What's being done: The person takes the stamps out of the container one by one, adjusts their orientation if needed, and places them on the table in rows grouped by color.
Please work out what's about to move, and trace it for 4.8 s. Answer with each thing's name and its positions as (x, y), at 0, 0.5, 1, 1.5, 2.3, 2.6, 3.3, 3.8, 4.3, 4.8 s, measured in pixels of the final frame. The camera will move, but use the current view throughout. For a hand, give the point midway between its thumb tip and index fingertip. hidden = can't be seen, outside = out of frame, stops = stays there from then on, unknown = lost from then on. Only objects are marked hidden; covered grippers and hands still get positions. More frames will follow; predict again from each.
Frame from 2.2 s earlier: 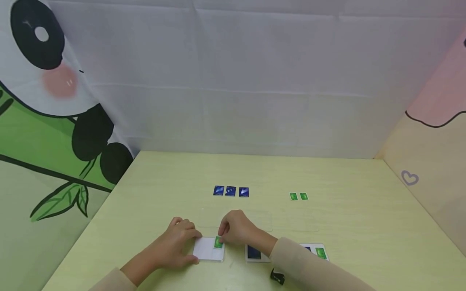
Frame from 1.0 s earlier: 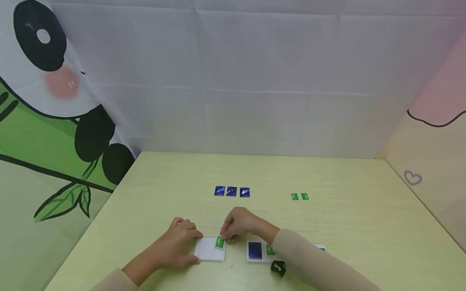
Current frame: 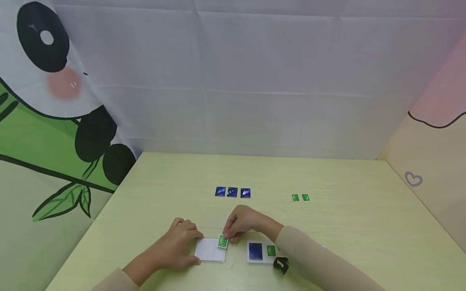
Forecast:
green stamp with white border: (223, 242) (225, 240) (228, 238) (230, 236) (235, 233) (235, 232) (237, 230) (240, 228) (244, 226) (247, 223)
right hand: (219, 236) (221, 234) (224, 233) (226, 231) (230, 227) (231, 227) (232, 224) (234, 222) (238, 220) (241, 218)

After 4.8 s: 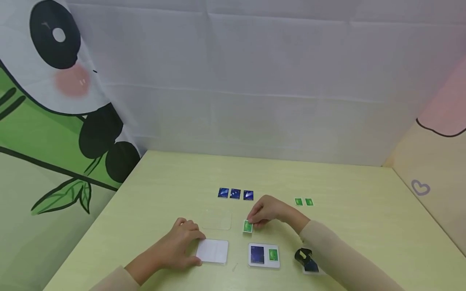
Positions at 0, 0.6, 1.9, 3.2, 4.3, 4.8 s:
green stamp with white border: (248, 226) (254, 224) (267, 214) (271, 211) (275, 208) (278, 205)
right hand: (242, 221) (249, 218) (260, 209) (265, 206) (269, 203) (272, 201)

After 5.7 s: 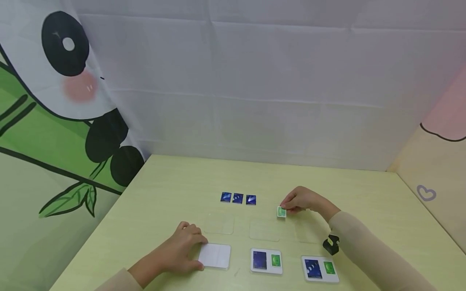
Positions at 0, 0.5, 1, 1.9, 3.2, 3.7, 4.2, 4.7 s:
green stamp with white border: (282, 212) (284, 211) (286, 210) (290, 209) stops
right hand: (275, 207) (277, 206) (279, 204) (282, 203) stops

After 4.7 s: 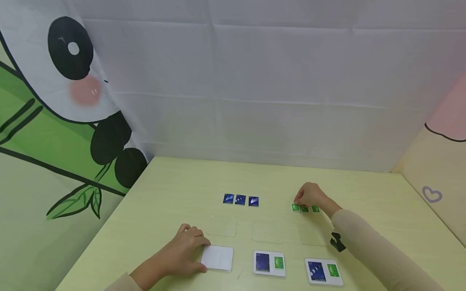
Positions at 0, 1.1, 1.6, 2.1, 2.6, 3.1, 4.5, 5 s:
right hand: (289, 204) (287, 205) (288, 208) (288, 213) (287, 219) (285, 227) (278, 248) (276, 253)

